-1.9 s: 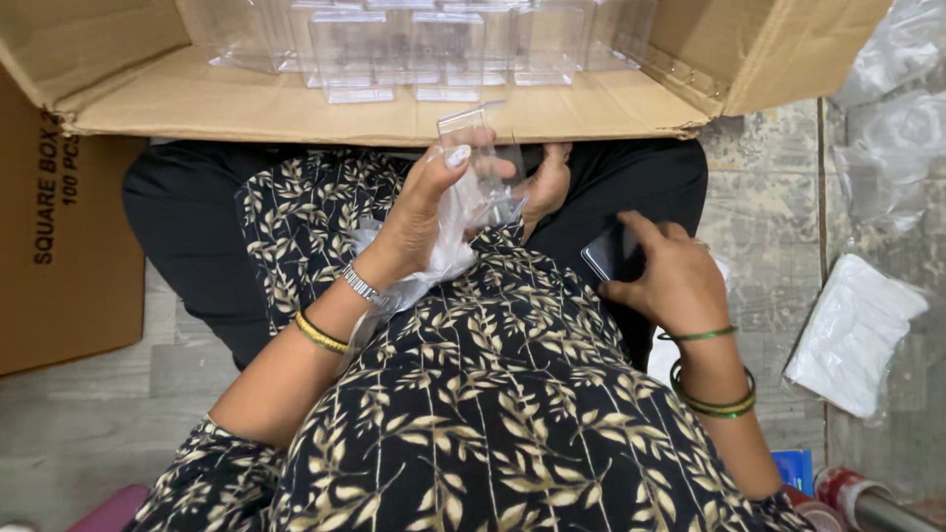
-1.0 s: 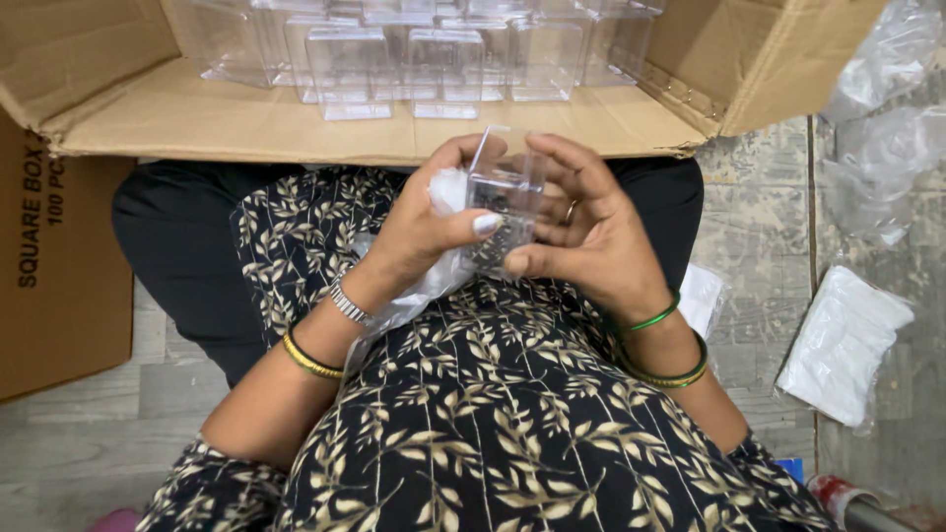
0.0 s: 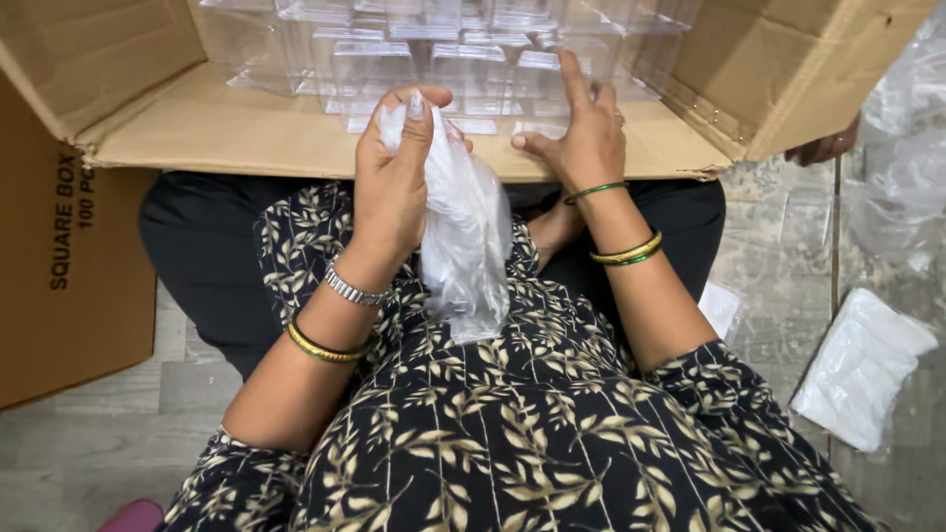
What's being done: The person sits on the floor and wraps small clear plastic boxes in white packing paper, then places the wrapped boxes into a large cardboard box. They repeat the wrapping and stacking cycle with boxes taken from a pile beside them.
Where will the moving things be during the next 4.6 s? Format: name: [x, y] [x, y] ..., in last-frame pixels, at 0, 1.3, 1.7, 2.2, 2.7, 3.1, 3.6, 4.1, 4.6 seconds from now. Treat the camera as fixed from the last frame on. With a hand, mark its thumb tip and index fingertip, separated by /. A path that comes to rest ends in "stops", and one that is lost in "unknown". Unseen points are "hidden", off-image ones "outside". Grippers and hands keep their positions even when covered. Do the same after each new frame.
bunch of white plastic bags: [461, 222] [498, 229] [487, 204] [482, 212] [507, 274] [502, 240] [506, 236] [503, 230] [516, 221]
clear plastic box: [544, 96] [567, 82] [567, 82] [566, 98] [622, 259] [768, 242] [800, 161] stops
thin translucent plastic bag: hidden [549, 232] [561, 171] [553, 143] [621, 258] [773, 237] [800, 161] stops
left hand: [418, 102]/[445, 99] [523, 131]/[532, 150] [530, 94]/[520, 89] [531, 76]/[523, 71] [569, 173]/[566, 175] [539, 185]/[530, 147] [530, 161]/[528, 136] [516, 148]/[519, 141] [483, 134]/[522, 116]
right hand: [518, 137]/[567, 50] [583, 152]/[576, 170] [623, 89]/[641, 68] [619, 99]/[616, 77] [615, 232]/[598, 213] [804, 235]/[808, 227] [800, 179]/[856, 169] [773, 341]/[794, 341] [563, 193]/[570, 187]

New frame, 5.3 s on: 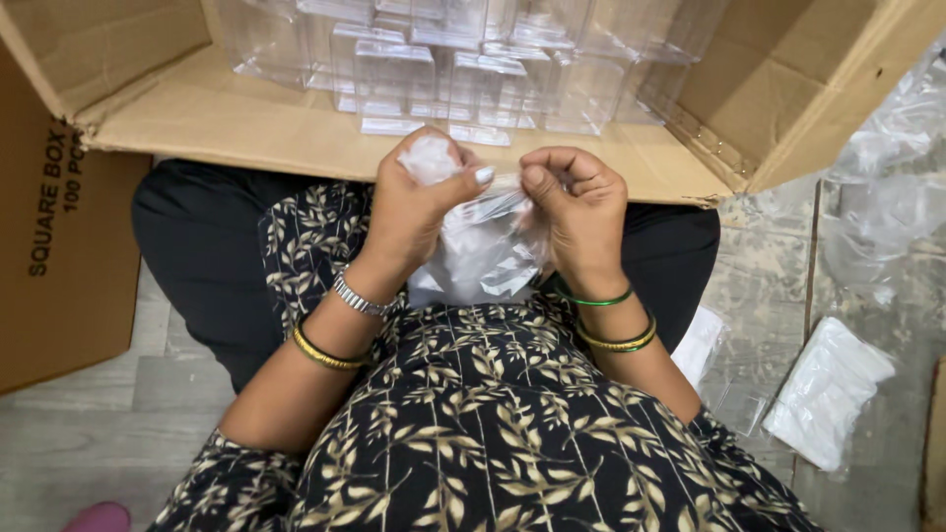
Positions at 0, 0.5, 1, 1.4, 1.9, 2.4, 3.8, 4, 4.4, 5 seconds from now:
bunch of white plastic bags: [461, 236] [453, 240] [446, 200] [467, 259] [429, 268] [502, 228] [424, 229] [404, 265] [380, 200] [459, 263]
clear plastic box: [485, 98] [485, 98] [488, 101] [541, 208] [539, 340] [744, 269] [847, 259] stops
clear plastic box: [393, 89] [393, 89] [393, 89] [393, 89] [393, 89] [393, 89] [393, 89] [396, 91] [401, 95] [570, 194]
thin translucent plastic bag: [495, 229] [520, 216] [477, 125] [536, 215] [534, 346] [743, 269] [847, 259] stops
thin translucent plastic bag: hidden hidden hidden hidden hidden hidden [457, 228] [407, 88] [388, 44] [569, 187]
left hand: [483, 180]/[460, 167] [471, 150]/[472, 158] [465, 87]/[452, 87] [513, 165]/[522, 160] [569, 228]/[558, 228] [526, 160]/[526, 128] [405, 137]/[418, 153] [368, 130]/[393, 133] [363, 78]/[360, 63] [499, 161]/[503, 172]
right hand: [531, 173]/[529, 169] [615, 113]/[605, 124] [530, 97]/[518, 68] [603, 163]/[573, 132] [581, 294]/[552, 269] [792, 272]/[805, 278] [474, 144]/[469, 168] [524, 92]/[520, 101] [456, 76]/[446, 60] [577, 185]/[551, 149]

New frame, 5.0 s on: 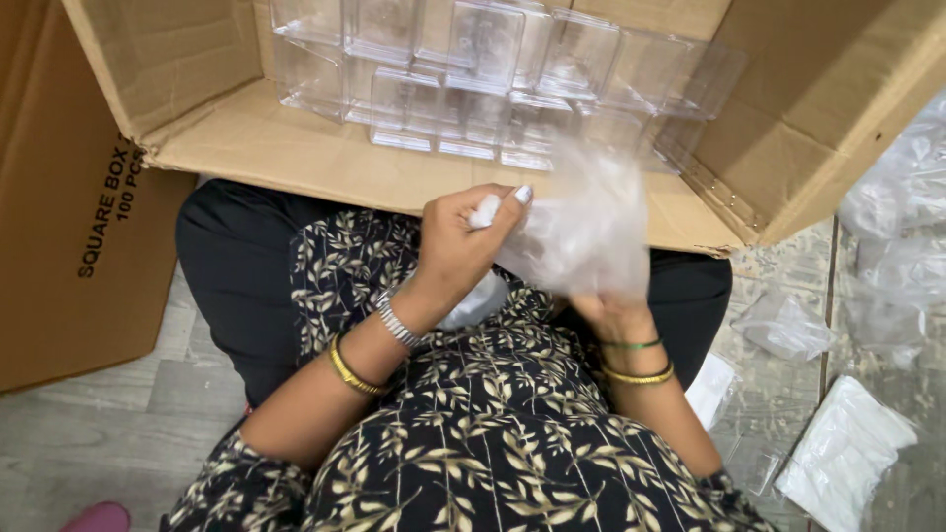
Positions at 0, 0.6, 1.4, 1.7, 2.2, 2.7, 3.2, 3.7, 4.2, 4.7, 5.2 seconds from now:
bunch of white plastic bags: [473, 296] [512, 257] [534, 256] [494, 250] [484, 260] [452, 227] [446, 167] [489, 262] [486, 307] [491, 304] [505, 278]
clear plastic box: [584, 236] [763, 301] [803, 319] stops
clear plastic box: [485, 47] [485, 47] [485, 47] [485, 47] [485, 47] [485, 47] [484, 44] [519, 132] [576, 254] [647, 317] [750, 323]
thin translucent plastic bag: [584, 229] [763, 300] [803, 319] stops
thin translucent plastic bag: hidden hidden hidden [528, 201] [507, 249] [524, 249] [481, 33] [508, 135] [572, 247] [644, 315] [750, 323]
left hand: [518, 202]/[521, 211] [528, 198]/[529, 165] [542, 215]/[541, 147] [496, 194]/[482, 159] [484, 190]/[473, 172] [468, 135]/[476, 146] [443, 21]/[442, 7] [479, 117]/[491, 101] [561, 193]/[546, 199] [568, 220]/[548, 212] [537, 192]/[547, 165]
right hand: [592, 228]/[568, 192] [806, 316]/[807, 319] [563, 222]/[563, 211] [575, 200]/[567, 186] [546, 192]/[539, 195] [606, 136]/[606, 129] [523, 27]/[522, 12] [598, 110]/[594, 101] [627, 214]/[620, 201] [689, 309]/[668, 285] [818, 317]/[843, 337]

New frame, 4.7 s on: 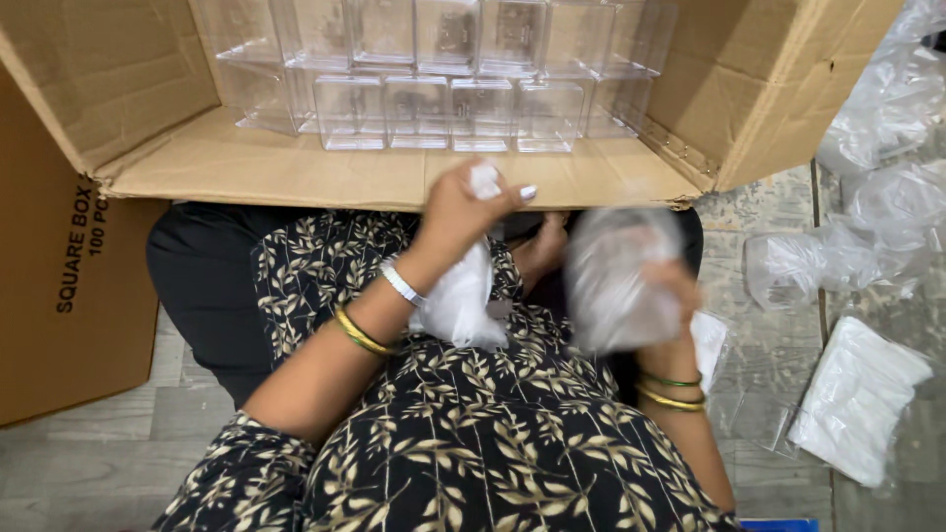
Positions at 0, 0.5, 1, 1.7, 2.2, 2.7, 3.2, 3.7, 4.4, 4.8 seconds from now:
bunch of white plastic bags: [461, 288] [465, 258] [461, 251] [452, 252] [437, 226] [434, 228] [449, 293] [466, 249] [504, 223] [476, 230]
clear plastic box: [621, 281] [740, 278] [737, 288] [737, 288] [737, 288] [737, 288] [737, 288] hidden hidden hidden
clear plastic box: [483, 114] [483, 114] [483, 114] [483, 114] [479, 119] [496, 144] [536, 268] [753, 261] [755, 271] [755, 271]
thin translucent plastic bag: [621, 281] [740, 278] [737, 288] [737, 288] [737, 288] [737, 288] [737, 288] hidden hidden hidden
thin translucent plastic bag: hidden hidden hidden [493, 242] [504, 165] [500, 165] [536, 268] [756, 258] [755, 271] [755, 271]
left hand: [524, 195]/[505, 190] [483, 169]/[489, 142] [450, 161]/[455, 144] [446, 152]/[457, 174] [454, 118]/[441, 105] [458, 99]/[456, 106] [508, 173]/[504, 178] [463, 129]/[478, 111] [467, 136]/[502, 107] [488, 175]/[474, 142]
right hand: [658, 266]/[636, 246] [804, 261]/[834, 278] [493, 181]/[500, 168] [547, 143]/[535, 163] [494, 110]/[501, 92] [553, 124]/[542, 100] [567, 195]/[524, 192] [785, 271]/[782, 262] [548, 187]/[563, 182] [543, 180]/[542, 171]

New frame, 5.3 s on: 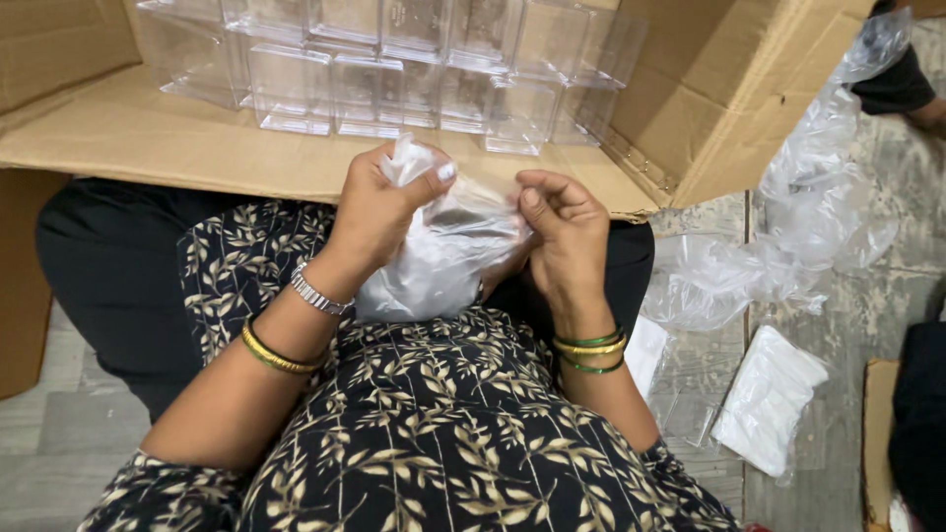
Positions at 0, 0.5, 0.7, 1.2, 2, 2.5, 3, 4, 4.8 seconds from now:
bunch of white plastic bags: [421, 251] [454, 251] [466, 206] [456, 211] [436, 298] [423, 235] [443, 229] [362, 252] [347, 204]
clear plastic box: [520, 115] [520, 115] [520, 115] [534, 110] [542, 314] [686, 282] stops
thin translucent plastic bag: [470, 236] [503, 165] [497, 100] [520, 79] [539, 314] [689, 279] stops
thin translucent plastic bag: hidden hidden hidden hidden hidden hidden hidden [407, 229] [401, 84]
left hand: [452, 176]/[448, 166] [479, 130]/[495, 126] [496, 96]/[492, 80] [497, 78]/[502, 91] [533, 220]/[523, 224] [426, 127]/[458, 113] [438, 139]/[474, 111] [371, 160]/[369, 152] [342, 71]/[331, 72]
right hand: [525, 195]/[527, 183] [601, 145]/[605, 142] [554, 98]/[580, 72] [579, 110]/[573, 96] [580, 279]/[528, 254] [704, 284]/[709, 296] [586, 197]/[588, 199] [440, 176]/[436, 173] [401, 58]/[404, 31]

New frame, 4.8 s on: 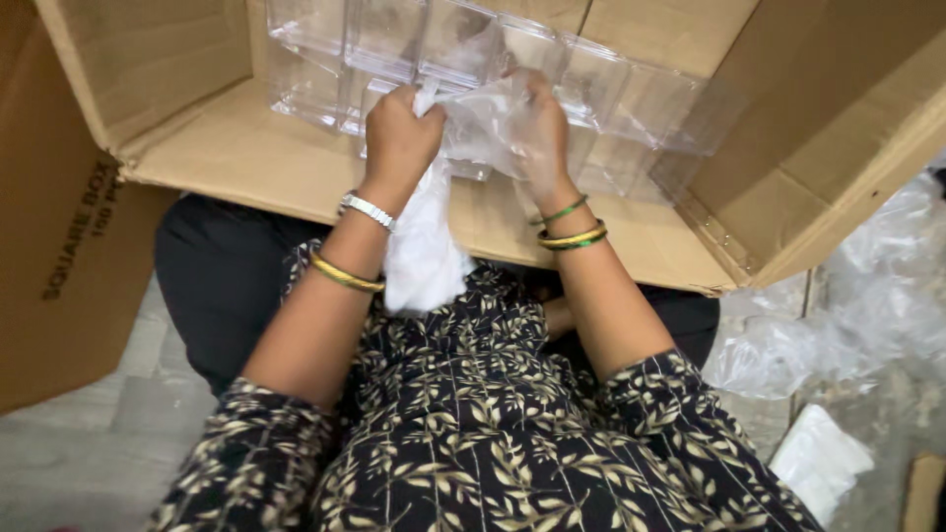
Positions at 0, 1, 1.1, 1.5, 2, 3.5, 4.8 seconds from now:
bunch of white plastic bags: [423, 236] [445, 321] [445, 326] [461, 307] [459, 302] [335, 245] [419, 329]
clear plastic box: [473, 136] [544, 265] [561, 314] [740, 318] [741, 299] hidden hidden
clear plastic box: [372, 111] [372, 111] [372, 111] [372, 111] [372, 111] [372, 111] [494, 306]
thin translucent plastic bag: [495, 130] [547, 266] [563, 316] [739, 314] [742, 300] hidden hidden
thin translucent plastic bag: hidden hidden hidden hidden hidden [407, 209] [500, 291]
left hand: [441, 111]/[429, 109] [511, 203]/[514, 208] [528, 229]/[525, 235] [502, 226]/[501, 185] [464, 192]/[479, 177] [359, 148]/[365, 149] [480, 214]/[485, 219]
right hand: [501, 107]/[508, 81] [581, 240]/[547, 227] [584, 262]/[546, 254] [781, 323]/[773, 315] [771, 314]/[761, 306] [476, 126]/[475, 120] [562, 243]/[535, 221]

